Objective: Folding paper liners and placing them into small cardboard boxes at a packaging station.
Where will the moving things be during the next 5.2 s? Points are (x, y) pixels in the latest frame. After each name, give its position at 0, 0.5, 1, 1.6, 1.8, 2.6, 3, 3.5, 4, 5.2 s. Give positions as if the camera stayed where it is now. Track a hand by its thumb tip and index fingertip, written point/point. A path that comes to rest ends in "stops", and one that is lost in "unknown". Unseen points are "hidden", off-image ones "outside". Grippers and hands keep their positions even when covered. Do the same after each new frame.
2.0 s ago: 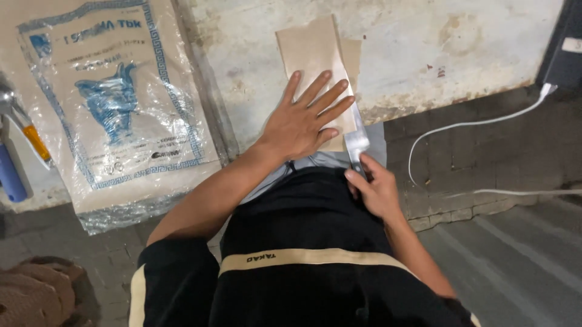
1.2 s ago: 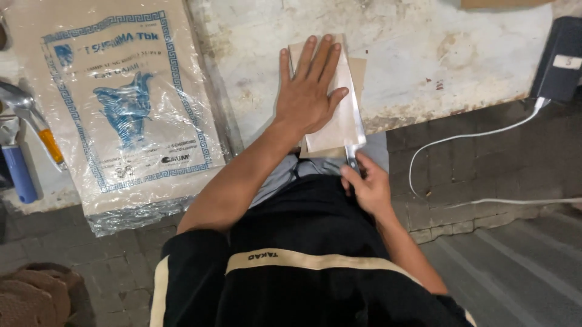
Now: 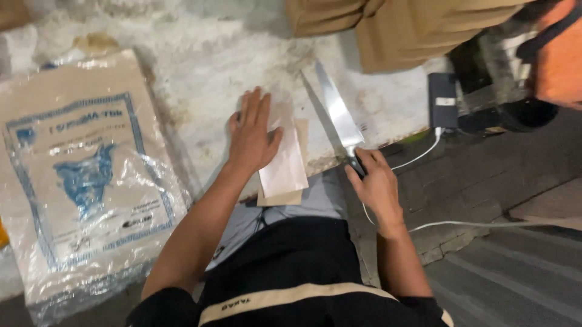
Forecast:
black-handled kitchen knife: (343, 125) (330, 88) (349, 116) stops
brown paper liner: (280, 151) (274, 143) (228, 84) (208, 88) (208, 88) (208, 88) (208, 88) (219, 82) (213, 104) (204, 154)
brown paper liner: (302, 150) (302, 131) (260, 96) (209, 91) stops
small cardboard box: hidden outside outside (469, 21) (329, 93) (291, 139) (275, 144) (316, 140) (308, 140) (310, 141)
left hand: (279, 132)/(268, 97) (304, 190)/(300, 144) (274, 100)/(249, 64) (292, 172)/(279, 123) (304, 170)/(292, 122) (273, 171)/(269, 143) (225, 119)/(230, 123) (262, 132)/(247, 98) (248, 147)/(241, 125) (215, 200)/(222, 190)
right hand: (346, 168)/(355, 150) (349, 123)/(349, 107) (434, 34)/outside (432, 47)/(471, 30) (322, 144)/(333, 133) (301, 186)/(338, 148) (308, 165)/(310, 135) (341, 165)/(339, 136) (336, 150)/(340, 128) (330, 146)/(332, 125)

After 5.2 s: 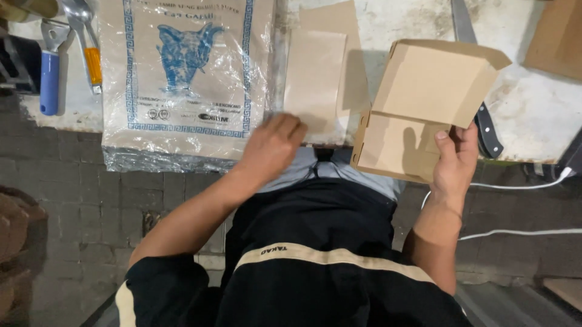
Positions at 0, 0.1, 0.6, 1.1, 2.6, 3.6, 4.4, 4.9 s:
brown paper liner: (315, 80) (315, 79) (313, 68) (318, 38) (412, 145) (429, 145) (403, 142) (425, 149)
left hand: (294, 132)/(304, 126) (279, 128)/(290, 128) (282, 82)/(278, 87) (340, 111)/(302, 101) (371, 118)/(356, 119) (371, 163)/(365, 158) (360, 177)/(358, 150) (458, 59)/(491, 38)
right hand: (439, 133)/(455, 111) (441, 134)/(456, 112) (476, 148)/(505, 133) (409, 151)/(425, 133) (432, 172)/(435, 186) (457, 164)/(473, 149) (417, 161)/(423, 147) (492, 100)/(510, 85)

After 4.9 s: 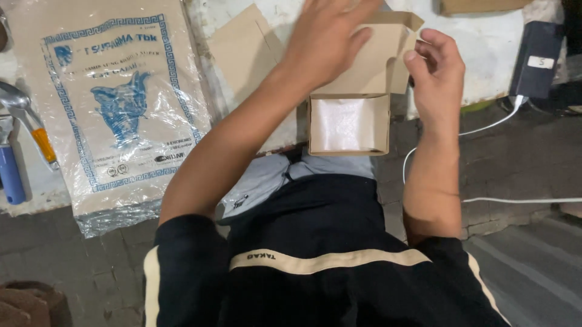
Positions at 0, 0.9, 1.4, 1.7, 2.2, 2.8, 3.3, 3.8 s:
small cardboard box: (355, 93) (351, 98) (350, 88) (368, 85) (357, 90) (350, 95) (345, 95) (342, 91)
left hand: (364, 30)/(382, 2) (395, 46)/(404, 52) (390, 47)/(374, 47) (339, 98)/(364, 69) (340, 125)/(355, 117) (329, 131)/(343, 122) (318, 133)/(334, 124) (314, 127)/(331, 121)
right hand: (413, 56)/(424, 37) (410, 50)/(412, 51) (414, 47)/(420, 51) (415, 68)/(424, 74) (400, 99)/(409, 100) (381, 124)/(395, 112) (365, 126)/(389, 114) (370, 123)/(380, 110)

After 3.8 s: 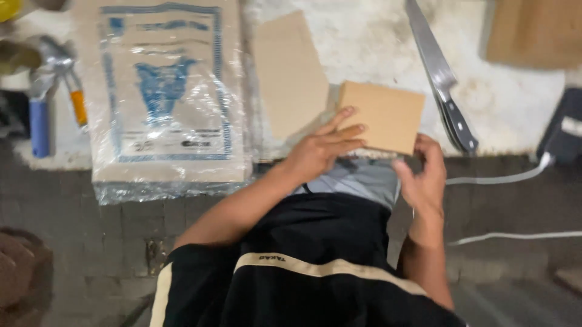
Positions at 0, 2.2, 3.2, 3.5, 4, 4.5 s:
small cardboard box: hidden hidden outside outside (379, 180) (376, 142)
left hand: (347, 148)/(365, 145) (225, 140)/(202, 119) (264, 162)/(243, 132) (274, 160)/(263, 133) (347, 190)/(362, 140) (308, 69)/(326, 70)
right hand: (401, 154)/(412, 144) outside outside outside (325, 177)/(379, 135) (331, 180)/(380, 145)

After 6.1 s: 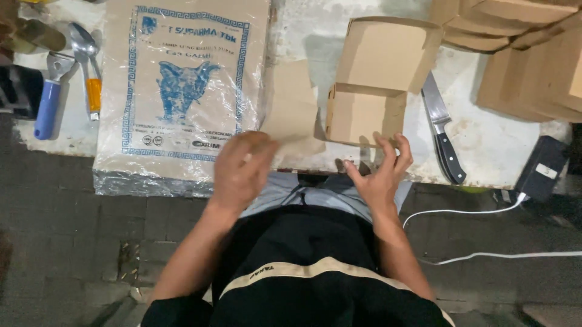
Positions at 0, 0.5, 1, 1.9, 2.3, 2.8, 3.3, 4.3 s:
brown paper liner: (291, 114) (386, 102) (373, 115) (363, 118) (365, 122) (365, 122) hidden hidden
small cardboard box: (377, 84) (377, 84) (377, 84) (390, 91) (406, 91) (402, 118) (377, 117) outside
left hand: (271, 148)/(281, 144) (328, 82)/(328, 77) (332, 101)/(332, 84) (338, 152)/(327, 121) (356, 74)/(355, 50) (342, 96)/(368, 83) (319, 129)/(346, 115) (254, 3)/outside
right hand: (344, 160)/(378, 139) (426, 160)/(437, 136) (407, 128)/(425, 124) (386, 141)/(390, 132) (380, 157)/(433, 120) (383, 143)/(433, 127) (381, 150)/(396, 131) (361, 132)/(374, 114)

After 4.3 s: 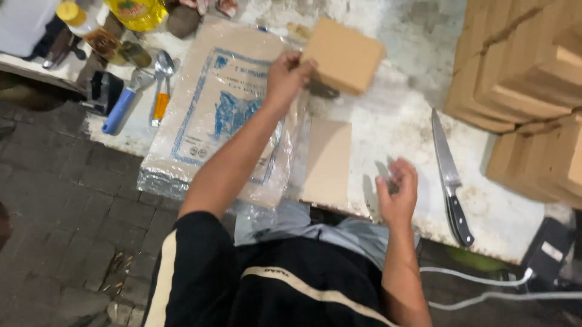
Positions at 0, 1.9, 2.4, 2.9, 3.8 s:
small cardboard box: (342, 56) outside stops
small cardboard box: outside outside outside outside (395, 187)
right hand: (380, 179)/(393, 165) (556, 186)/outside (545, 173)/outside (562, 179)/outside (366, 225)/(442, 193)

